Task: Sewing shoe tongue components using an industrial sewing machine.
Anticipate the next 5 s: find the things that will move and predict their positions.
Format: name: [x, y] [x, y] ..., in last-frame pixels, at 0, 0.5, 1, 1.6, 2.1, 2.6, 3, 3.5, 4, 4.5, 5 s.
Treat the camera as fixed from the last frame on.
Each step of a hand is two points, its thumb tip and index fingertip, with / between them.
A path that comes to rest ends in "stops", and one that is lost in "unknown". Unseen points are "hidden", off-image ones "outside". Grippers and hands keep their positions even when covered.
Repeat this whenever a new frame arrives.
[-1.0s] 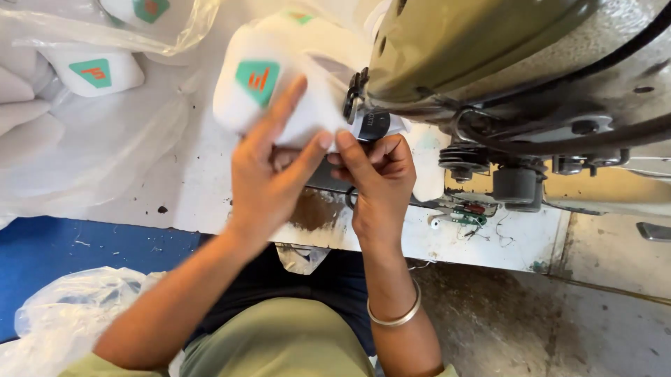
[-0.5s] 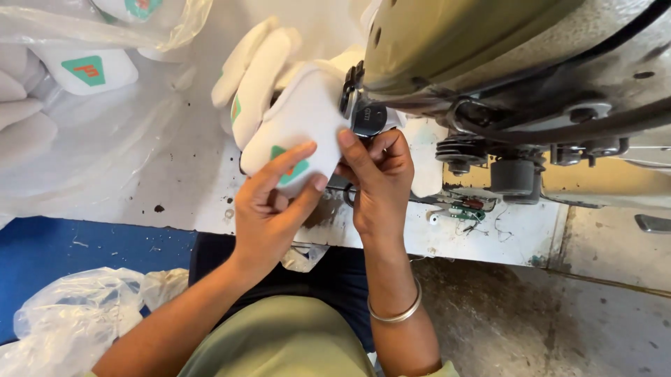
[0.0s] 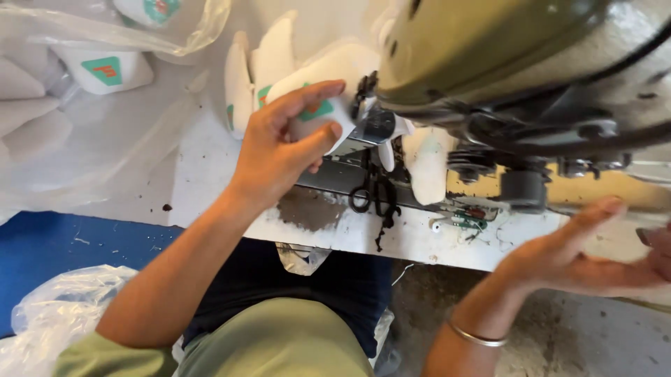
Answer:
white shoe tongue with green logo: [320, 94] [279, 62] stops
white shoe tongue with green logo: [104, 67] [87, 83] [256, 254] [321, 190] [321, 115] [333, 104] [325, 81] [294, 120] [312, 113] [333, 97] [333, 97]
white shoe tongue with green logo: [153, 13] [153, 13] [153, 13] [153, 13] [153, 13] [153, 13] [153, 13] [153, 13] [153, 13] [153, 13] [140, 110]
left hand: [336, 125]/[335, 85] [127, 90]/[27, 70] [249, 247]/[207, 177] [354, 235]/[351, 185] [334, 176]/[344, 97] [336, 167]/[361, 88] [338, 128]/[360, 49] [301, 148]/[284, 112] [334, 156]/[327, 115] [203, 95]/[182, 78] [164, 162]/[152, 149]
right hand: [599, 203]/[637, 225] [543, 211]/[564, 218] [297, 254]/[303, 218] [370, 192]/[365, 174] [594, 202]/[631, 220] [435, 177]/[442, 171] [367, 134]/[386, 160] [368, 135]/[389, 157] [409, 165]/[440, 165] [596, 221]/[626, 235] [332, 221]/[334, 208]

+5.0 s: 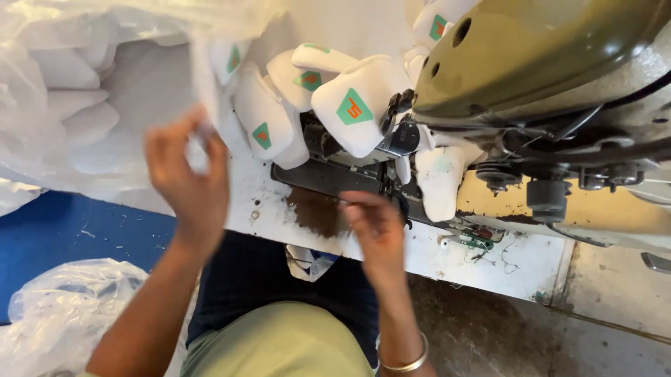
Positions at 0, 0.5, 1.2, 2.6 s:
white shoe tongue with green logo: [207, 89] [334, 242] [376, 138] [346, 99]
left hand: [215, 141]/[209, 126] [326, 251]/[340, 231] [402, 190]/[398, 121] [357, 134]/[346, 98]
right hand: [359, 212]/[360, 201] [358, 243]/[340, 233] [429, 159]/[451, 154] [396, 140]/[413, 160]

